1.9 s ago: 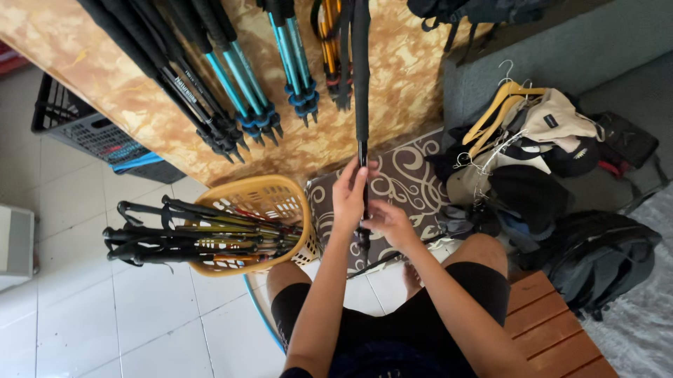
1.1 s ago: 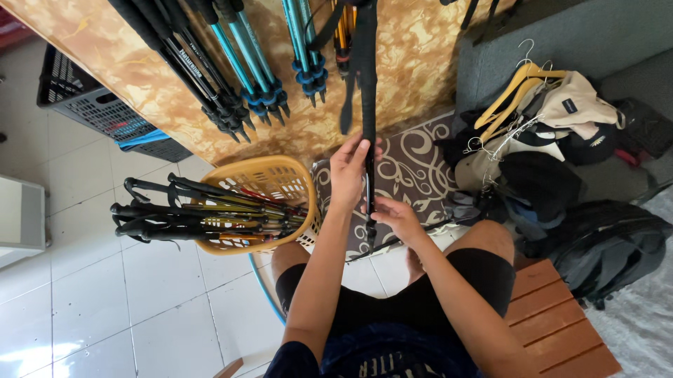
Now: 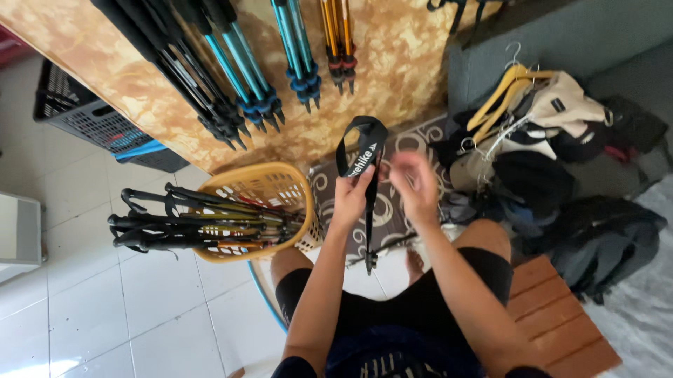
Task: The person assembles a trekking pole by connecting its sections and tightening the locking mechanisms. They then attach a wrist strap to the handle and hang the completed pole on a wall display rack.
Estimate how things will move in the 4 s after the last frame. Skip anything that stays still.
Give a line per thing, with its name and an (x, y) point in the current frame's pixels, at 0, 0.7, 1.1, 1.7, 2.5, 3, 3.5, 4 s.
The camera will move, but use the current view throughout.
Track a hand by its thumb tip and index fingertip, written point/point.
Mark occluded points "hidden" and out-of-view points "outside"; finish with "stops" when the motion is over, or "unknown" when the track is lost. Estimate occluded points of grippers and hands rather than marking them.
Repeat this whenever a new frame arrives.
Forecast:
black trekking pole with white-lettered wrist strap: (370, 200) (370, 225) (370, 225) (369, 223) (371, 210) (377, 180) (378, 198) (368, 188)
left hand: (370, 166)/(377, 173) (377, 189)/(380, 174) (369, 177)/(377, 174) (369, 185)/(365, 161) (363, 174)/(369, 166) (379, 166)/(373, 137) (373, 178)/(381, 155) (374, 183)/(390, 181)
right hand: (391, 170)/(398, 155) (384, 165)/(385, 162) (377, 178)/(377, 172) (381, 196)/(379, 182) (371, 185)/(382, 173) (378, 150)/(383, 148) (372, 176)/(386, 162) (379, 153)/(378, 141)

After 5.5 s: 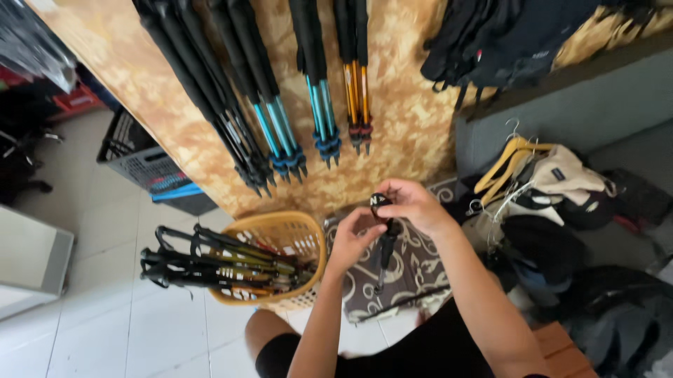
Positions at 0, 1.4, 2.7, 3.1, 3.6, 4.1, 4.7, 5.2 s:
black trekking pole with white-lettered wrist strap: (387, 247) (294, 247) (229, 129) (217, 108) (212, 104) (210, 105) (214, 132) (214, 132)
left hand: (386, 227)/(379, 216) (286, 190)/(268, 185) (193, 37)/(169, 31) (152, 0)/(126, 6) (160, 16)/outside (191, 65)/(163, 31) (254, 157)/(237, 137) (254, 209)/(238, 190)
right hand: (376, 214)/(373, 194) (224, 136)/(223, 124) outside outside outside (163, 25)/(159, 8) (239, 137)/(230, 123) (241, 197)/(235, 189)

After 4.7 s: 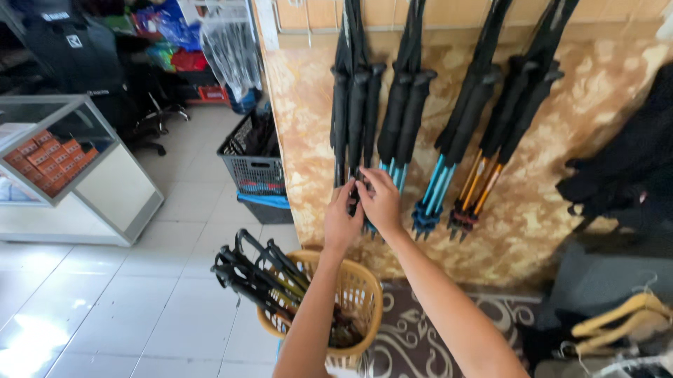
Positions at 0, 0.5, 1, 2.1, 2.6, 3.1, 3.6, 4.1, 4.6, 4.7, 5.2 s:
black trekking pole with silver lower section: (298, 274) (298, 274) (298, 274) (285, 289) (298, 285) (320, 272) (373, 263) (424, 246) (437, 259) (428, 255) (416, 288)
left hand: (362, 203)/(355, 180) (340, 250)/(334, 226) (307, 267)/(299, 250) (288, 276)/(271, 270) (294, 272)/(283, 259) (323, 264)/(319, 249) (378, 257)/(382, 254) (430, 237)/(434, 219) (443, 305)/(444, 299) (439, 302)/(438, 299) (467, 316)/(469, 296)
right hand: (358, 181)/(358, 167) (334, 234)/(333, 225) (299, 259)/(298, 250) (269, 272)/(272, 256) (277, 263)/(286, 261) (306, 244)/(314, 243) (368, 229)/(376, 215) (423, 262)/(437, 238) (441, 262)/(449, 237) (434, 263)/(437, 240) (403, 292)/(388, 280)

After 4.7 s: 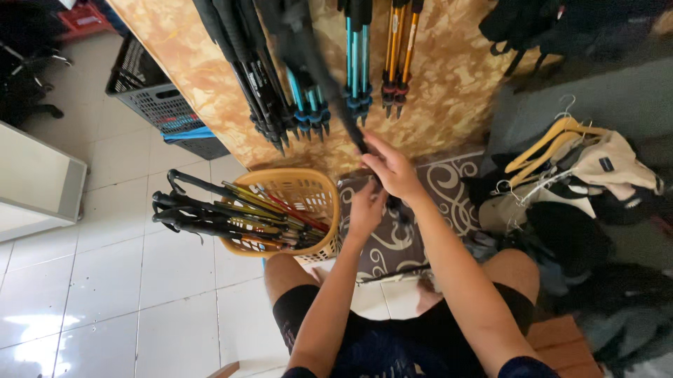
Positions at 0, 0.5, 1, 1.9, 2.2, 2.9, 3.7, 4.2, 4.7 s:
black trekking pole with silver lower section: (363, 147) (355, 183) (354, 205) (364, 208) (367, 214) (384, 225) (379, 224) (374, 229) (365, 245)
left hand: (385, 189)/(384, 187) (406, 195)/(404, 176) (359, 188)/(353, 195) (391, 167)/(391, 149) (391, 173)/(393, 155) (413, 162)/(402, 162) (408, 154)/(403, 152) (407, 161)/(405, 151) (396, 200)/(393, 209)
right hand: (362, 154)/(360, 127) (338, 192)/(321, 185) (377, 173)/(383, 168) (388, 154)/(397, 150) (389, 156)/(395, 149) (403, 127)/(425, 126) (407, 131)/(411, 119) (406, 129)/(409, 121) (413, 132)/(420, 131)

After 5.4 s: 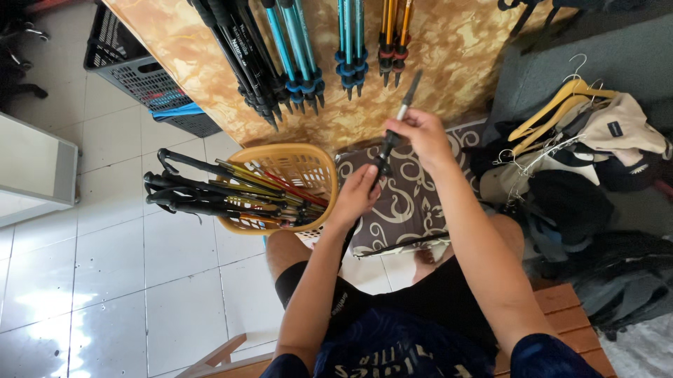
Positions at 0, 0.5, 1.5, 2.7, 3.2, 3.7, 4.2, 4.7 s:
black trekking pole with silver lower section: (352, 226) (349, 224) (349, 222) (352, 233) (340, 240) (338, 247) stops
left hand: (372, 166)/(383, 178) (372, 170)/(380, 179) (376, 163)/(386, 162) (379, 165)/(385, 157) (389, 181)/(375, 160) (378, 186)/(377, 179) (380, 187)/(377, 179) (377, 185)/(372, 181)
right hand: (380, 119)/(388, 120) (378, 122)/(390, 125) (396, 105)/(398, 112) (384, 140)/(380, 139) (381, 145)/(386, 142) (357, 165)/(360, 164) (361, 162)/(360, 158) (360, 169)/(356, 168)

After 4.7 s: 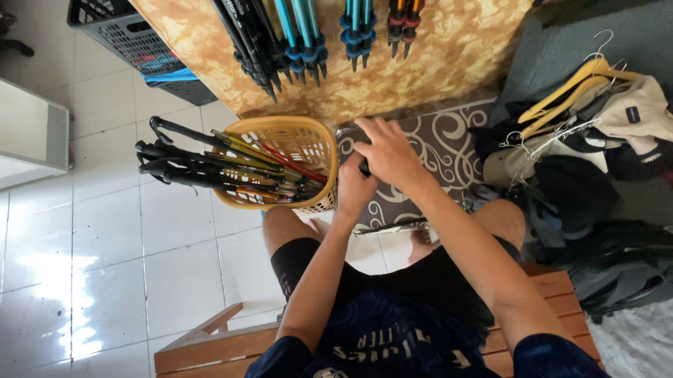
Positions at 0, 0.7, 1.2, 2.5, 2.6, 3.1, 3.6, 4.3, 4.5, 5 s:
left hand: (378, 164)/(373, 159) (384, 157)/(375, 163) (383, 156)/(372, 169) (386, 158)/(381, 172) (386, 159)/(383, 175) (388, 160)/(383, 180) (391, 162)/(389, 176) (384, 163)/(382, 177) (386, 165)/(382, 179) (391, 158)/(380, 171)
right hand: (361, 147)/(356, 146) (388, 125)/(384, 107) (385, 121)/(389, 116) (384, 139)/(384, 130) (389, 145)/(384, 133) (386, 144)/(388, 135) (393, 147)/(388, 138) (390, 148)/(387, 136) (394, 155)/(392, 143) (380, 141)/(383, 135)

